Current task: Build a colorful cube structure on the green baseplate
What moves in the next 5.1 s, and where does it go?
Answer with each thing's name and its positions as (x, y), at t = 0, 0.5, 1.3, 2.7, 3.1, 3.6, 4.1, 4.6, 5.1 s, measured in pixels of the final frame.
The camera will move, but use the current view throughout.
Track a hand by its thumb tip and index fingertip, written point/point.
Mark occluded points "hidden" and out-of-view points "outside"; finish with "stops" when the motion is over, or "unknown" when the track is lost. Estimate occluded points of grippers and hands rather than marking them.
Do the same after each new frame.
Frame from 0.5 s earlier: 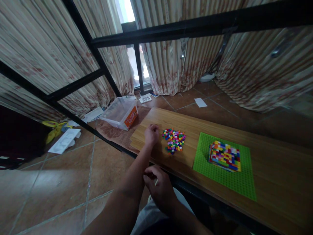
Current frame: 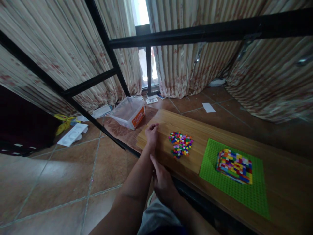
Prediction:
small white brick: hidden hidden (228, 165) (249, 156) (248, 155) hidden hidden hidden hidden
small white brick: hidden hidden hidden hidden hidden hidden (187, 152) (190, 154) (254, 168)
left hand: (157, 127)/(158, 125) (161, 130)/(163, 128) (164, 130)/(166, 129) stops
right hand: (154, 172)/(150, 156) (183, 165)/(178, 161) (232, 170)/(227, 167) (251, 158)/(246, 154) (250, 158)/(245, 153) (258, 158)/(255, 154) (188, 153)/(185, 152) (191, 155)/(188, 158) (254, 170)/(251, 170)

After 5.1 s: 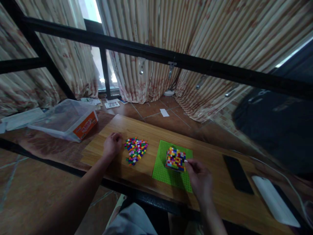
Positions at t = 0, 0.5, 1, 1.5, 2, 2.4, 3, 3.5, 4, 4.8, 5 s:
small white brick: (186, 161) (186, 153) (185, 152) (185, 153) (185, 152) hidden hidden hidden hidden hidden hidden
right hand: (186, 162)/(185, 162) (187, 153)/(184, 154) (186, 153)/(184, 154) (184, 153)/(184, 154) (185, 153)/(183, 152) (185, 155)/(184, 154) (153, 155)/(147, 154) (149, 157)/(146, 157) (147, 158)/(144, 160) (149, 158)/(144, 156) (150, 158)/(146, 157)

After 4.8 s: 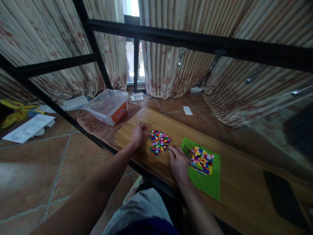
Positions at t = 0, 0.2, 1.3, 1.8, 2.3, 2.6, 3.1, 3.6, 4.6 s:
small green brick: (168, 148) (171, 149) (219, 161) (211, 155) (217, 155) (214, 152) (210, 151) hidden hidden
right hand: (171, 151)/(167, 148) (173, 151)/(169, 149) (220, 163)/(216, 161) (213, 154)/(209, 155) (218, 158)/(216, 156) (218, 153)/(216, 151) (213, 151)/(207, 152) (227, 155)/(220, 151) (166, 154)/(163, 156)

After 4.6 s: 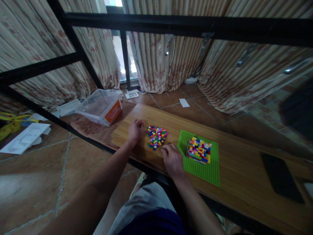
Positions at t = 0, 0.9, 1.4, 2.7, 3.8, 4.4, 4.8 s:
small toy brick: (162, 148) (210, 146) (215, 145) hidden hidden hidden hidden
small dark brick: hidden hidden hidden hidden (154, 149) (209, 148) (205, 144)
right hand: (164, 149)/(161, 151) (212, 145)/(210, 146) (216, 146)/(213, 145) (225, 144)/(217, 144) (156, 150)/(154, 152) (210, 149)/(208, 148) (207, 146)/(204, 145)

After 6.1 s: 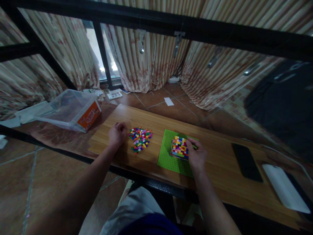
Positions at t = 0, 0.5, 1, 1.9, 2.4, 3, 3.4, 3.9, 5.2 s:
small blue brick: hidden hidden hidden (145, 154) (177, 151) (188, 143) (189, 143) (188, 144) hidden
right hand: (187, 141)/(187, 140) (191, 146)/(188, 143) (136, 156)/(132, 156) (146, 154)/(144, 155) (178, 153)/(176, 152) (189, 144)/(189, 144) (189, 144)/(190, 142) (188, 144)/(190, 142) (147, 148)/(145, 148)

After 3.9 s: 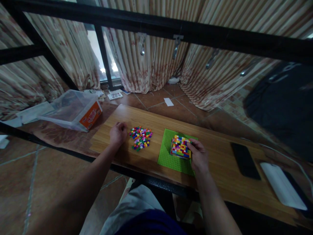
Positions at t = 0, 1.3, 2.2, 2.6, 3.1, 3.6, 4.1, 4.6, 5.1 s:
small pink brick: hidden (147, 146) (195, 147) (191, 142) (189, 143) (189, 142) (189, 143) (194, 143) (190, 140)
right hand: (188, 143)/(190, 141) (148, 146)/(146, 147) (196, 147)/(194, 145) (192, 144)/(190, 140) (191, 144)/(190, 138) (192, 145)/(190, 139) (191, 144)/(189, 136) (195, 142)/(195, 139) (191, 141)/(189, 139)

